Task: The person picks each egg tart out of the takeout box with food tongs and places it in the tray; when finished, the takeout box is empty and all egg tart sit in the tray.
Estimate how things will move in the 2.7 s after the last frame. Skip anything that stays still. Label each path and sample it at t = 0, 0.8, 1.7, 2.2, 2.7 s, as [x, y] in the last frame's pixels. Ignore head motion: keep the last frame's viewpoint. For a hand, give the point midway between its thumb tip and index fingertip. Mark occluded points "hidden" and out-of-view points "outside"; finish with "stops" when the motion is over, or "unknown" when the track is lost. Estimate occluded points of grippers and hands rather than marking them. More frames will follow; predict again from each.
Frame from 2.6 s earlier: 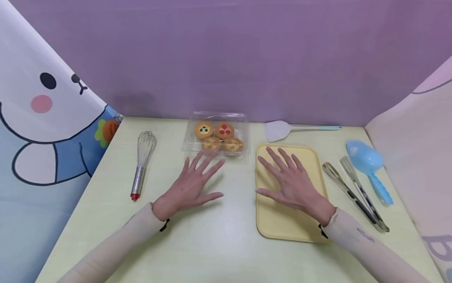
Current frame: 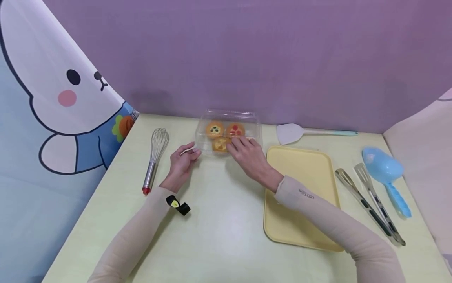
clear plastic takeout box: [228, 135] [228, 135] [226, 151] [226, 161] [225, 168]
egg tart with yellow wedge topping: [221, 145] [222, 145] [219, 171] [215, 189] [214, 192]
egg tart with blueberries: [215, 130] [215, 131] [210, 153] [208, 168] [208, 171]
egg tart with red berries: [236, 130] [235, 132] [233, 155] [232, 171] [231, 174]
egg tart with yellow wedge topping: hidden [243, 147] [242, 173] [240, 193] [240, 197]
left hand: [195, 147] [195, 130] [192, 153] [187, 168] [187, 172]
right hand: [232, 147] [253, 130] [262, 116] [264, 125] [262, 134]

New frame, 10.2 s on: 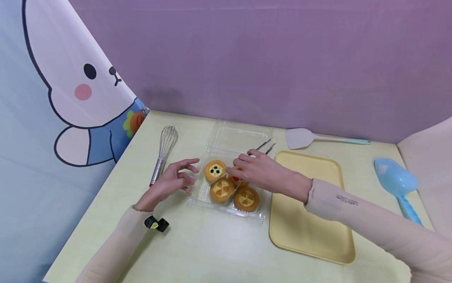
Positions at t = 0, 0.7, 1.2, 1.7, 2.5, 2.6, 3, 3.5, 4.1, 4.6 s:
metal food tongs: [244, 167] [283, 159] [322, 153] [333, 155] [323, 156] [323, 156] [324, 156] [323, 156] [327, 158] [308, 153]
egg tart with yellow wedge topping: [222, 189] [248, 171] [282, 157] [294, 159] [288, 161] stops
right hand: [236, 171] [268, 164] [302, 154] [313, 157] [307, 158] [307, 158] [307, 158] [307, 158] [309, 160] [289, 155]

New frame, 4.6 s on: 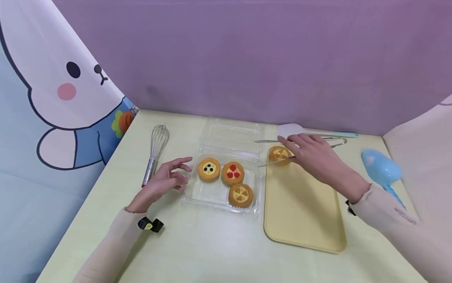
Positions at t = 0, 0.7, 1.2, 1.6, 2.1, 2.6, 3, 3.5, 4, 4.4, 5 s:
metal food tongs: [300, 147] [246, 162] [239, 162] [239, 169] [237, 172] [238, 173] [240, 173] [266, 166] [312, 164] [343, 170] [359, 176]
egg tart with blueberries: [208, 169] [208, 169] [207, 171] [208, 183] [209, 186] [208, 188] [210, 185] [229, 172] [271, 162] [300, 162] [320, 165]
right hand: [282, 150] [231, 165] [223, 166] [224, 174] [225, 174] [225, 176] [228, 174] [250, 169] [293, 164] [322, 166] [341, 172]

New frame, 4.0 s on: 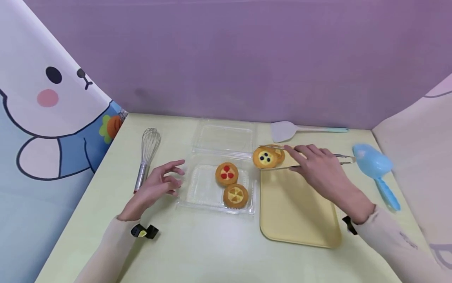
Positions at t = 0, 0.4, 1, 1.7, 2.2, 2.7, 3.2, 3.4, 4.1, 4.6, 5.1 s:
metal food tongs: [306, 158] [336, 161] [352, 167] [347, 167] [348, 167] [351, 168] [324, 160] [296, 156] [250, 151] [240, 147] [237, 151]
egg tart with blueberries: [265, 158] [294, 156] [314, 157] [309, 159] stops
right hand: [287, 158] [316, 159] [335, 164] [330, 165] [330, 165] [332, 164] [304, 159] [279, 157] [245, 149] [234, 152] [231, 153]

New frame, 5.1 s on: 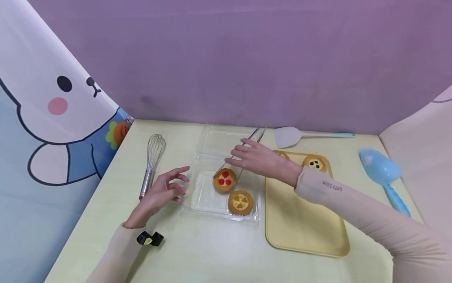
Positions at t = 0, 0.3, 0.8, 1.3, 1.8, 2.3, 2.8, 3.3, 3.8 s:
metal food tongs: [242, 157] [243, 159] [245, 163] [281, 163] [329, 178] [324, 187] stops
egg tart with red berries: [225, 180] [222, 180] [220, 180] [243, 171] [286, 179] [282, 189] [281, 190] [280, 191] [279, 194]
right hand: [235, 159] [236, 161] [236, 167] [265, 166] [307, 177] [303, 186] stops

